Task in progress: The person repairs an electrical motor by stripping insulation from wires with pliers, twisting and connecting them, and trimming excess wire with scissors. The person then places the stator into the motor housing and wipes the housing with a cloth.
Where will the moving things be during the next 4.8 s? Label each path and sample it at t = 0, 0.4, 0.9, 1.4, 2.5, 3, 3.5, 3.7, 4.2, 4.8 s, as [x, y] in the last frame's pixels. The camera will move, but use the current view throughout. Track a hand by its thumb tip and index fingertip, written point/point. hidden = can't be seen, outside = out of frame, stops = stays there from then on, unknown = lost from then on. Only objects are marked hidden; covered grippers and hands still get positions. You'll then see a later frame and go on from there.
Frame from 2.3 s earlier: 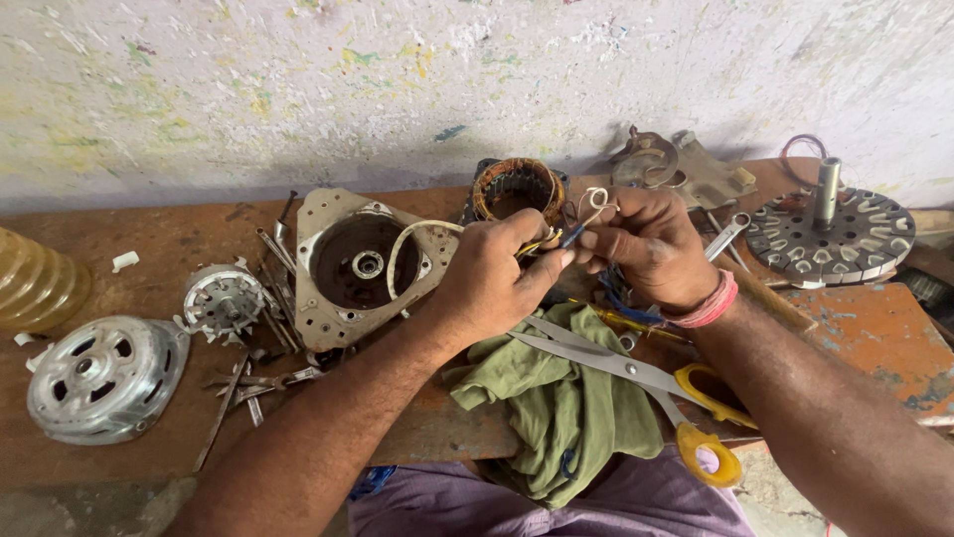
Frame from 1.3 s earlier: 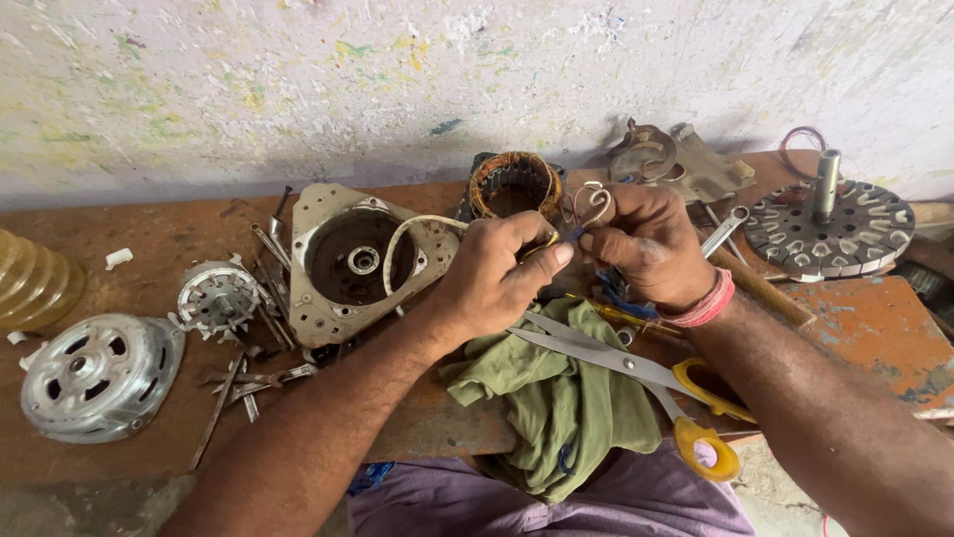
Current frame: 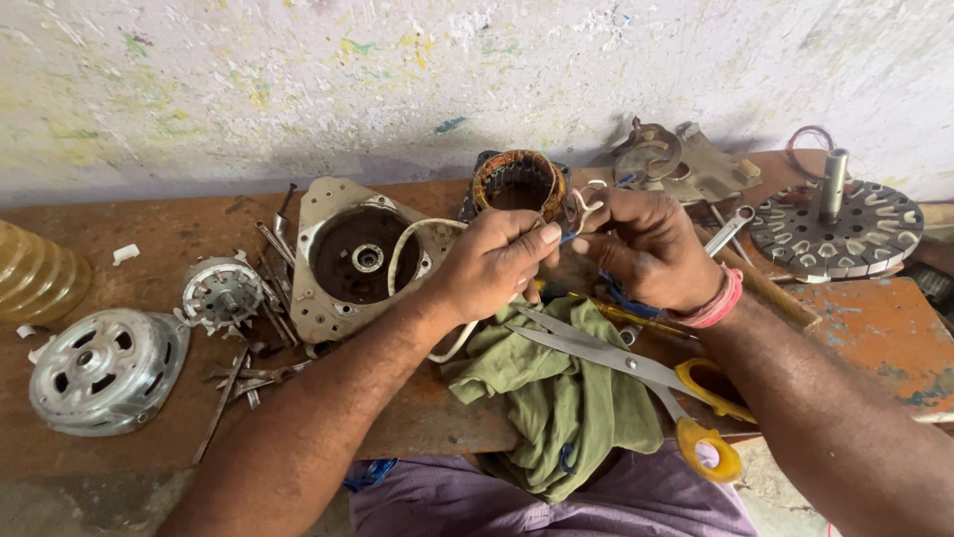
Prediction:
short blue wire piece with curled white ends: [574, 231] [561, 219] [557, 195] [569, 224] [554, 218] [556, 221] [543, 222] [538, 223] [551, 226] [566, 229]
left hand: [553, 230]/[544, 266] [535, 214]/[529, 255] [536, 216]/[544, 239] [547, 234]/[531, 240] [548, 241]/[540, 209] [551, 229]/[531, 235] [530, 204]/[518, 238] [521, 195]/[514, 235] [538, 211]/[527, 229] [557, 245]/[541, 231]
right hand: [578, 248]/[571, 244] [587, 230]/[576, 226] outside/[533, 507] [583, 411]/[563, 390] [579, 220]/[578, 212] [570, 229]/[572, 230] [547, 254]/[540, 245] [552, 253]/[543, 244] [577, 237]/[576, 227] [585, 242]/[574, 220]

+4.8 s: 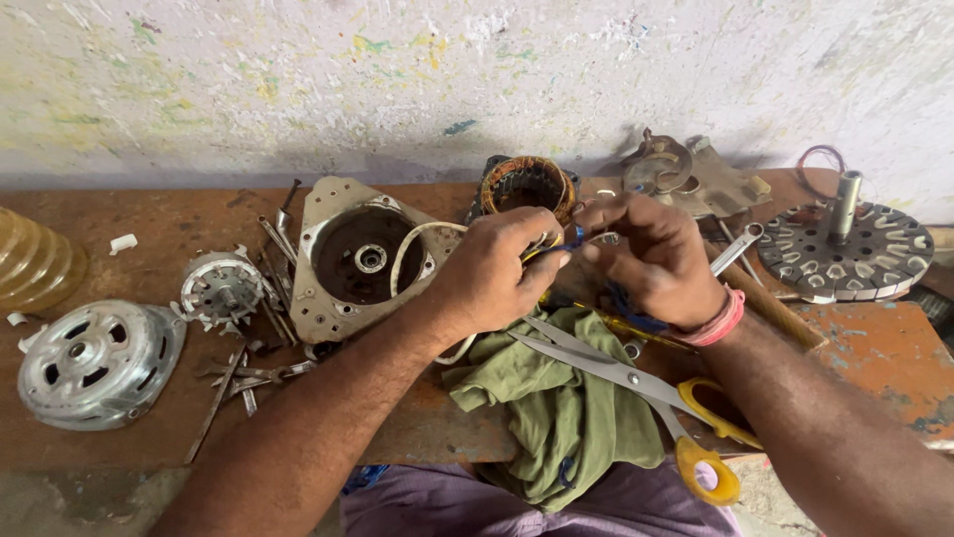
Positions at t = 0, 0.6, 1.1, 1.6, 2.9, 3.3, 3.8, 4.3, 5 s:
white sleeved motor cable: [395, 276] [392, 275] [393, 276] [393, 273] [392, 272] [393, 271] [391, 275] [389, 274] [376, 260]
short blue wire piece with curled white ends: [575, 242] [571, 247] [564, 211] [560, 236] [576, 245] [572, 254] [566, 242] hidden hidden
left hand: [566, 257]/[551, 243] [553, 226]/[528, 253] [539, 213]/[545, 219] [552, 246]/[560, 203] [549, 254]/[541, 250] [554, 245]/[533, 255] [550, 233]/[535, 259] [540, 261]/[540, 260] [521, 299]/[529, 295]
right hand: [594, 255]/[584, 233] [591, 265]/[588, 264] [603, 243]/[601, 232] [581, 244]/[577, 227] [593, 253]/[592, 242] [585, 265]/[586, 252] [582, 253]/[581, 231] [546, 288]/[553, 257] [567, 304]/[583, 306]

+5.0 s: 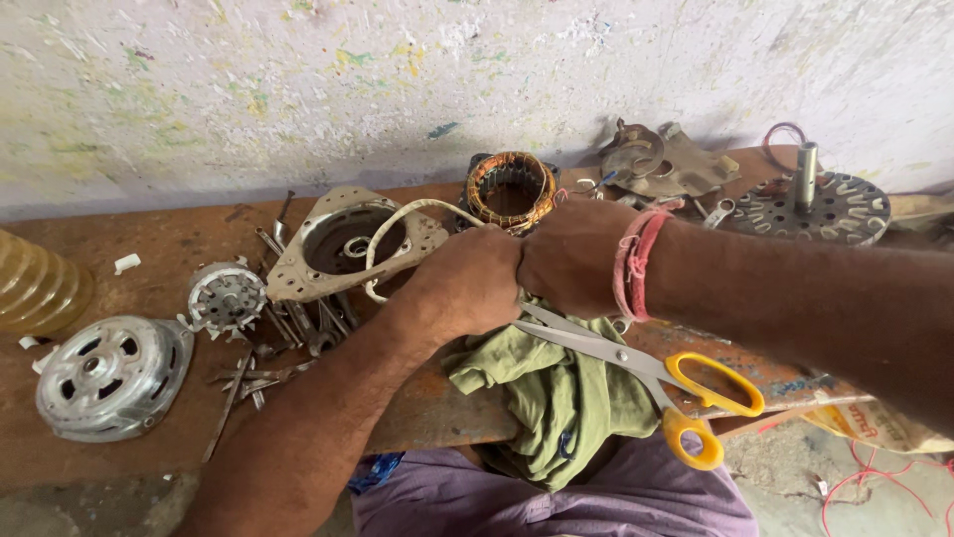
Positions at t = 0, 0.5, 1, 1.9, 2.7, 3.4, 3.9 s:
left hand: [511, 286]/[518, 282] [508, 284]/[514, 285] [511, 263]/[514, 256] [568, 292]/[541, 250] [572, 268]/[546, 252] [554, 246]/[526, 239] [551, 243]/[517, 240]
right hand: [553, 287]/[569, 287] [554, 283]/[568, 283] [551, 279]/[562, 255] [566, 283]/[555, 245] [586, 271]/[560, 242] [579, 248]/[582, 227] [571, 249]/[584, 219]

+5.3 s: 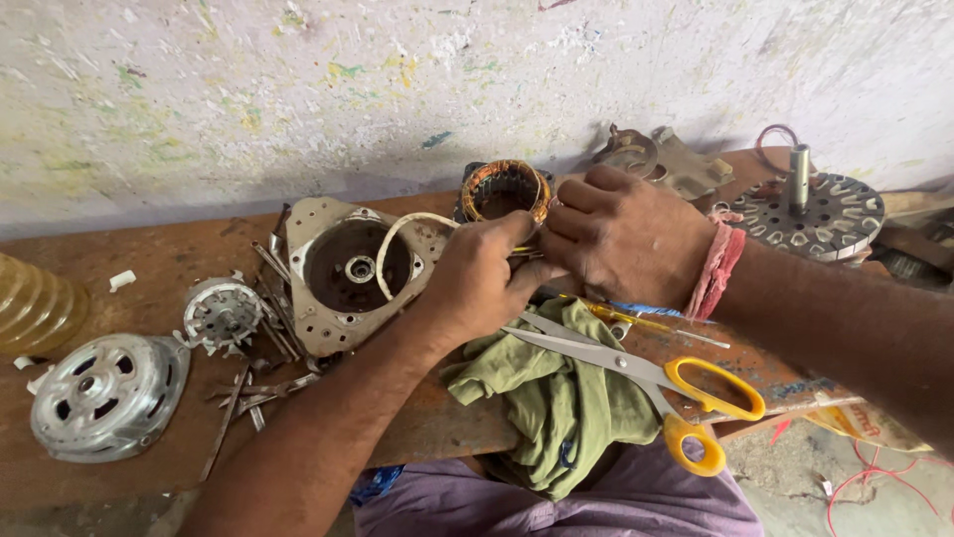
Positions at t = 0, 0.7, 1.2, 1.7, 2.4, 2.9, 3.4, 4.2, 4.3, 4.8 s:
yellow-handled scissors: [622, 361] [622, 361] [622, 361] [622, 361] [621, 361] [620, 358] [711, 333] [569, 295] stops
short blue wire piece with curled white ends: hidden hidden hidden hidden [526, 159] [543, 187] [540, 186] [571, 218] stops
left hand: [564, 269]/[530, 245] [552, 243]/[507, 243] [533, 236]/[506, 228] [556, 241]/[514, 225] [503, 207]/[510, 207] [504, 214]/[516, 213] [505, 207]/[506, 212] [524, 235]/[527, 229] [523, 235]/[530, 230] [520, 237]/[525, 239]
right hand: [561, 279]/[563, 240] [551, 243]/[554, 215] [555, 237]/[570, 216] [567, 249]/[593, 229] [695, 401]/[680, 358] [685, 435]/[661, 374] [800, 406]/[717, 329] [583, 367]/[573, 302] [581, 373]/[575, 304] [578, 385]/[577, 313]

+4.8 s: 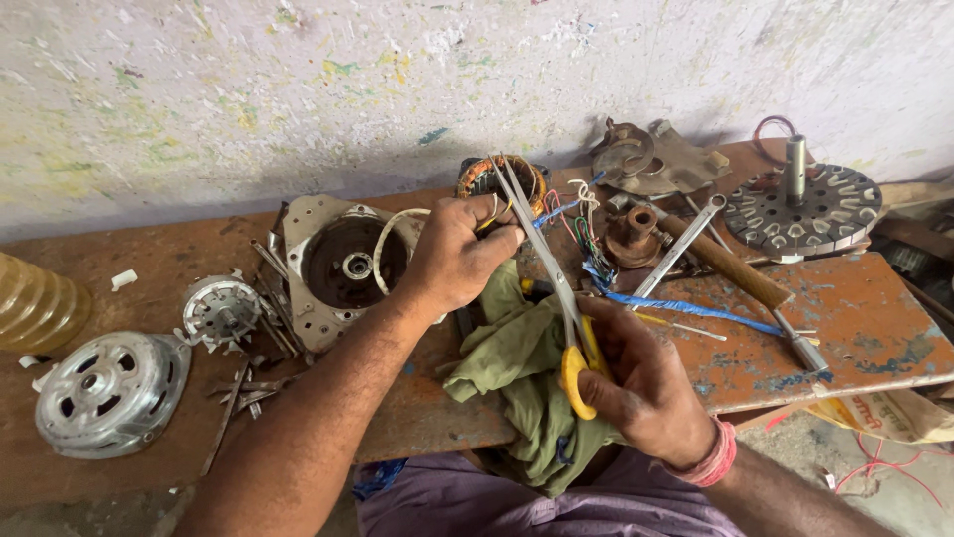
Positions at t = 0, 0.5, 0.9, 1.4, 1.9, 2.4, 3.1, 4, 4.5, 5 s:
yellow-handled scissors: [565, 295] [567, 305] [570, 306] [623, 305] [592, 334] stops
white sleeved motor cable: [377, 267] [373, 267] [375, 268] [378, 257] [439, 296] [422, 319] stops
short blue wire piece with curled white ends: [556, 213] [565, 229] [570, 250] [570, 250] [570, 250] hidden hidden hidden hidden hidden
blue cable with multicoloured wire ends: [632, 301] [632, 301] [632, 301] [632, 301] [632, 301] [632, 301] [630, 286] [617, 269] hidden hidden
left hand: [514, 233]/[519, 235] [526, 250]/[534, 251] [530, 258]/[542, 252] [503, 224]/[512, 218] [474, 213]/[502, 190] [499, 232]/[506, 227] [502, 236]/[510, 230] [494, 238]/[510, 225] [496, 243]/[511, 230] [498, 252]/[513, 227]
right hand: [573, 380]/[572, 308] [588, 385]/[573, 313] [600, 385]/[576, 312] [630, 404]/[623, 330] [665, 395]/[666, 376] [576, 276]/[556, 249] [650, 188]/[639, 179] [589, 268]/[589, 259] unknown

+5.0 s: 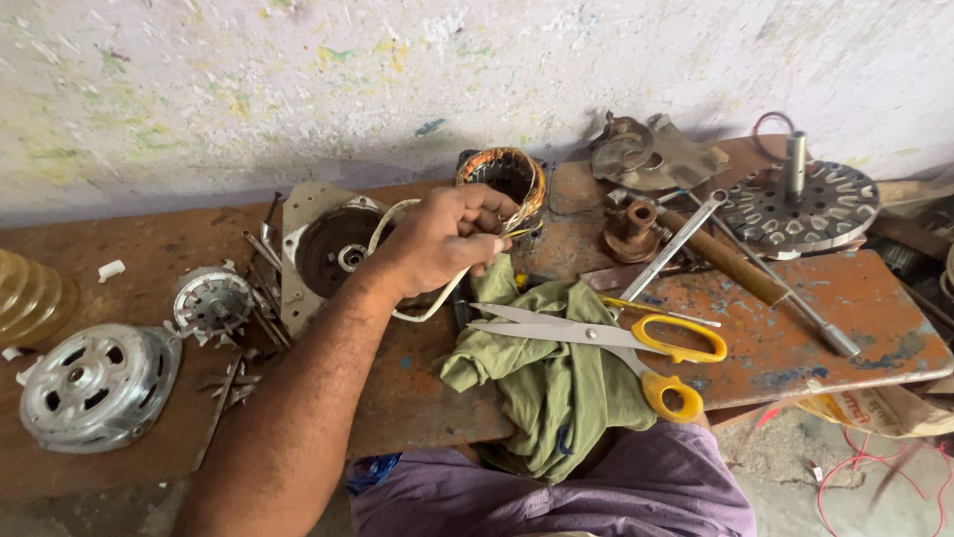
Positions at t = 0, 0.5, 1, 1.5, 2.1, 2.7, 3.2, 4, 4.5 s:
beige triangular motor housing: [350, 258] [350, 258] [358, 262] [351, 260] [352, 263] [389, 269] [417, 226] [407, 181] [426, 195]
white sleeved motor cable: [422, 316] [423, 323] [390, 319] [390, 319] [390, 319] [402, 300] [424, 278] [406, 241] [423, 223]
copper-wound stator: [502, 185] [502, 185] [502, 185] [488, 183] [497, 186] [493, 189] [493, 160] hidden hidden
left hand: [501, 243]/[516, 219] [512, 260]/[510, 243] [376, 201]/[366, 159] [334, 215]/[300, 164] [337, 205]/[279, 165] [405, 186]/[371, 124] [402, 162]/[385, 115] [383, 207]/[395, 170] [404, 233]/[408, 193]
right hand: [871, 431]/[905, 416] [772, 519]/[772, 473] [554, 270]/[558, 252] [464, 242]/[449, 197] [472, 242]/[452, 204] [446, 242]/[456, 152] [477, 196]/[471, 188] [435, 214]/[422, 170] [453, 168]/[483, 159]

